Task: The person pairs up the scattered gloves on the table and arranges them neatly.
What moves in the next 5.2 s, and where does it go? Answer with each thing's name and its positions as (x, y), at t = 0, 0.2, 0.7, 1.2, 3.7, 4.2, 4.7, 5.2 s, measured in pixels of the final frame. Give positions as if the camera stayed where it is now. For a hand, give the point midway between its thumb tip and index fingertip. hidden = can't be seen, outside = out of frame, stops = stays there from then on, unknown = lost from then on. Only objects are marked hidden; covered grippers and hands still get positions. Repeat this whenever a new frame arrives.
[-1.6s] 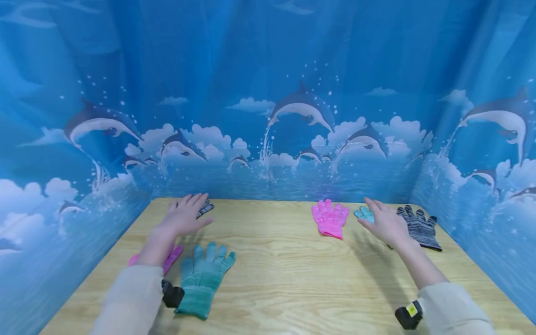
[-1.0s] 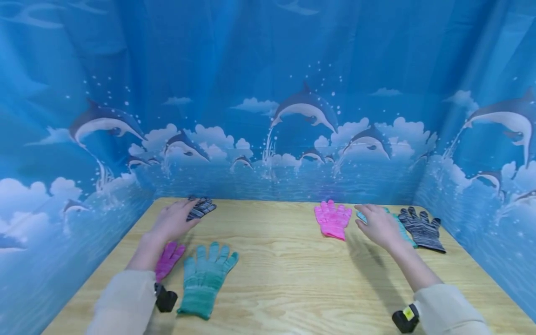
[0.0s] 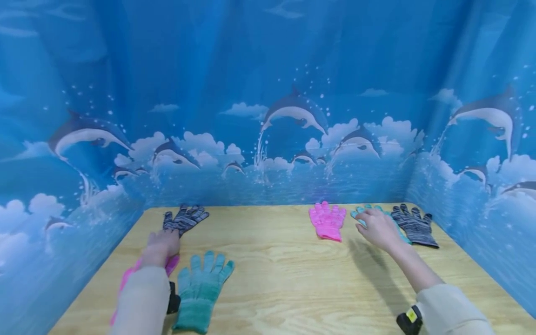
black and gray striped knit glove: (182, 222) (182, 222) (186, 222) (196, 217) (263, 219) (262, 221) (262, 224) (265, 225)
black and gray striped knit glove: (415, 227) (415, 227) (415, 227) (415, 227) hidden hidden hidden (394, 205)
left hand: (174, 235) (173, 239) (174, 247) (184, 228) (252, 209) (255, 208) (255, 209) (258, 213)
right hand: (356, 222) (360, 224) (367, 225) (369, 226) unknown

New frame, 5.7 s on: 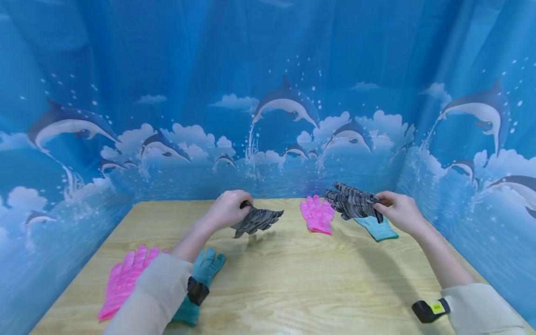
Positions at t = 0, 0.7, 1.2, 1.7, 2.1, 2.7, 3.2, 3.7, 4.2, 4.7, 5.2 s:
black and gray striped knit glove: (255, 220) (259, 222) (271, 233) (281, 249) (291, 259) (272, 263) (274, 270) (277, 275) (276, 284) (274, 285) (269, 285)
black and gray striped knit glove: (353, 203) (337, 212) (339, 213) (335, 214) (333, 217) (328, 224) (324, 229) (320, 232) (312, 235) (302, 238) (288, 239)
left hand: (251, 207) (257, 211) (264, 224) (276, 240) (284, 255) (283, 283) (286, 295) (288, 306) (265, 315) stops
right hand: (375, 202) (354, 207) (355, 208) (351, 211) (349, 214) (343, 221) (339, 225) (334, 228) (325, 231) (315, 233) (300, 235)

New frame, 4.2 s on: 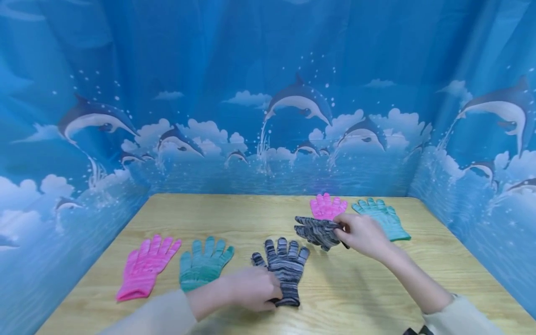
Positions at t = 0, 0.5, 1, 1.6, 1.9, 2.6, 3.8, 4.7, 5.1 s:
black and gray striped knit glove: (283, 270) (281, 271) (277, 271) (271, 278) (271, 278) (271, 278) (271, 278) hidden hidden
black and gray striped knit glove: (321, 232) (311, 234) (297, 234) (285, 231) (278, 248) (274, 256) (270, 262) (274, 266) (274, 267)
left hand: (272, 307) (271, 308) (269, 307) (268, 306) (266, 308) (266, 312) (260, 312) (262, 304) (262, 304)
right hand: (334, 228) (324, 230) (309, 231) (296, 233) (290, 249) (282, 260) (270, 284) (281, 298) (282, 301)

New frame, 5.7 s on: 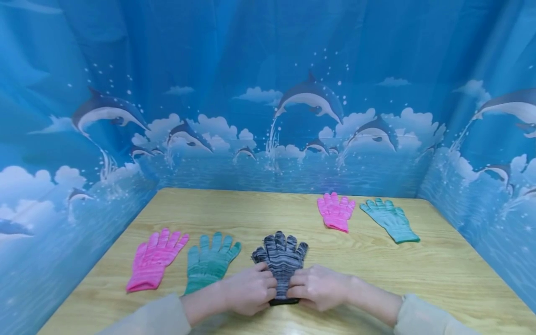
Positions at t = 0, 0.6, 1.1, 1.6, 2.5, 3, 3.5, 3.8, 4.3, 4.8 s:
left hand: (270, 303) (276, 304) (292, 303) (290, 305) stops
right hand: (292, 301) (291, 292) (301, 248) (301, 248) (304, 244) (300, 252) (301, 258) (295, 242) (289, 239) (292, 238)

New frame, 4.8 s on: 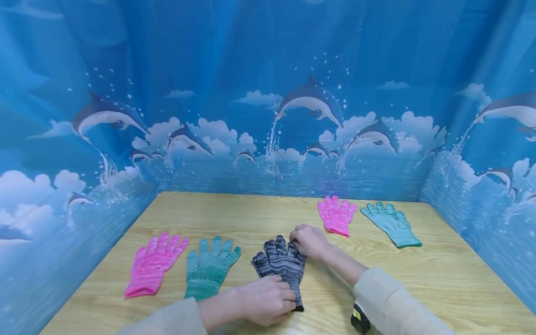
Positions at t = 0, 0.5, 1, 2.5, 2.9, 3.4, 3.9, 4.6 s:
left hand: (291, 313) (291, 317) (290, 319) (260, 271) (264, 276) (267, 279) (267, 257) (271, 249)
right hand: (292, 242) (291, 246) (292, 253) (290, 261) (289, 261) (287, 269) (287, 249) (279, 254)

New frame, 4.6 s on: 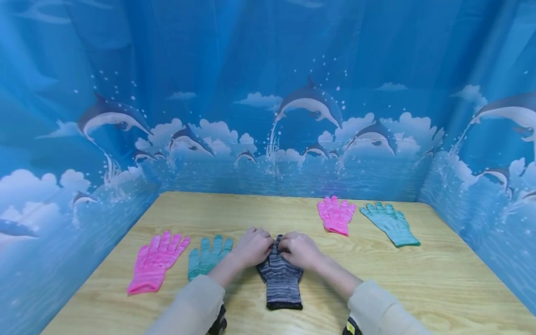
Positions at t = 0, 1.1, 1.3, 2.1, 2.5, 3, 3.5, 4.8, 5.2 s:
left hand: (271, 248) (266, 245) (264, 245) (269, 252) (271, 254) (272, 263) (277, 262) (280, 268) (280, 267)
right hand: (279, 252) (279, 256) (279, 256) (282, 258) (282, 259) (282, 262) (285, 242) (283, 237) (284, 250)

